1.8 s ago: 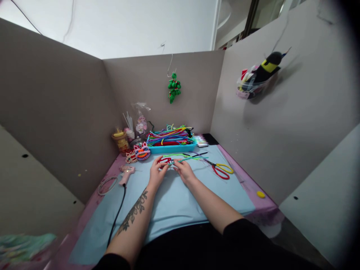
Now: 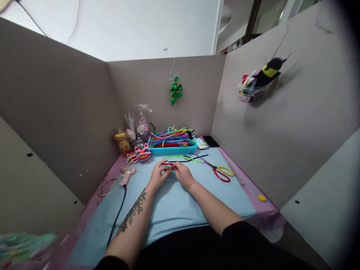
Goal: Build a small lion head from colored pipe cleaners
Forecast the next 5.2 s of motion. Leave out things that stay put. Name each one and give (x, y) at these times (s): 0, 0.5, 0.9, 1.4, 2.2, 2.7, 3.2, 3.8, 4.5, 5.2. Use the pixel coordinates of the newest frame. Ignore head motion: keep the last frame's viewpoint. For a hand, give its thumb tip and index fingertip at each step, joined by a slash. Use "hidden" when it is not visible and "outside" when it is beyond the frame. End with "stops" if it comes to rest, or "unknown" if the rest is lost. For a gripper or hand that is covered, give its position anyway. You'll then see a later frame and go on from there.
left hand: (170, 170)/(171, 170) (169, 171)/(172, 167) (170, 172)/(173, 167) (165, 165)/(165, 164) (170, 169)/(170, 168) (168, 169)/(169, 167) (167, 168)/(167, 167) (168, 168)/(169, 169) stops
right hand: (175, 168)/(172, 168) (171, 170)/(168, 167) (171, 171)/(165, 171) (172, 170)/(171, 164) (174, 165)/(174, 164) (169, 172)/(166, 168) (166, 180)/(164, 177) (172, 167)/(169, 166) (172, 167)/(171, 167) (172, 165)/(172, 168)

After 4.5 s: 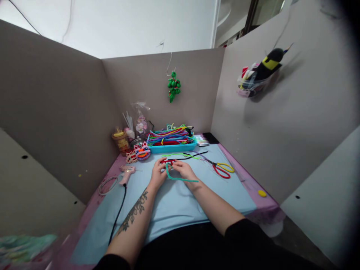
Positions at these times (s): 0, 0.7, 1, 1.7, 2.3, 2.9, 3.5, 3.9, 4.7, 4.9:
left hand: (169, 167)/(170, 167) (169, 167)/(170, 168) (171, 168)/(171, 168) (168, 166)/(169, 167) (170, 167)/(170, 167) (163, 163)/(165, 161) (166, 165)/(167, 167) (169, 167)/(170, 167) (163, 163)/(165, 163) (164, 163)/(166, 162)

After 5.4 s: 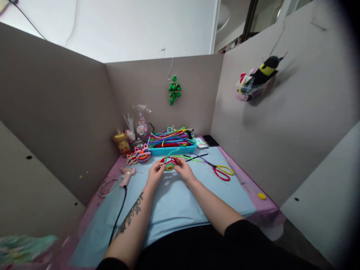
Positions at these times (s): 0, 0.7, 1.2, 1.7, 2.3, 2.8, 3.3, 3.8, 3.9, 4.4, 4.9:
right hand: (174, 166)/(174, 158) (178, 161)/(179, 162) (178, 162)/(180, 164) (178, 160)/(177, 163) (176, 163)/(177, 163) (176, 163)/(178, 166) (173, 165)/(174, 166) (173, 165)/(174, 167) (174, 164)/(175, 166) (174, 165)/(176, 167) (175, 165)/(179, 168)

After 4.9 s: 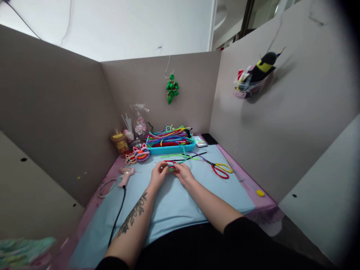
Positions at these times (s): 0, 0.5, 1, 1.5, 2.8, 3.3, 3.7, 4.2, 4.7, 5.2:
right hand: (174, 164)/(178, 167) (173, 164)/(176, 167) (173, 164)/(175, 166) (178, 163)/(180, 161) (176, 160)/(179, 160) (171, 167)/(174, 165) (173, 164)/(170, 162) (174, 164)/(177, 162) (177, 163)/(178, 161) (172, 166)/(172, 165)

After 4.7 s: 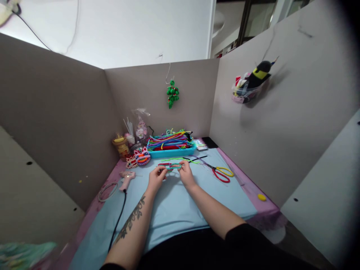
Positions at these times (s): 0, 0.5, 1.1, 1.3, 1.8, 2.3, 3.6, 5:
right hand: (177, 166)/(179, 165) (173, 170)/(173, 169) (176, 168)/(176, 163) (175, 167)/(174, 165) (176, 166)/(176, 165) (174, 167)/(176, 168) (173, 169)/(173, 168) (179, 164)/(178, 161)

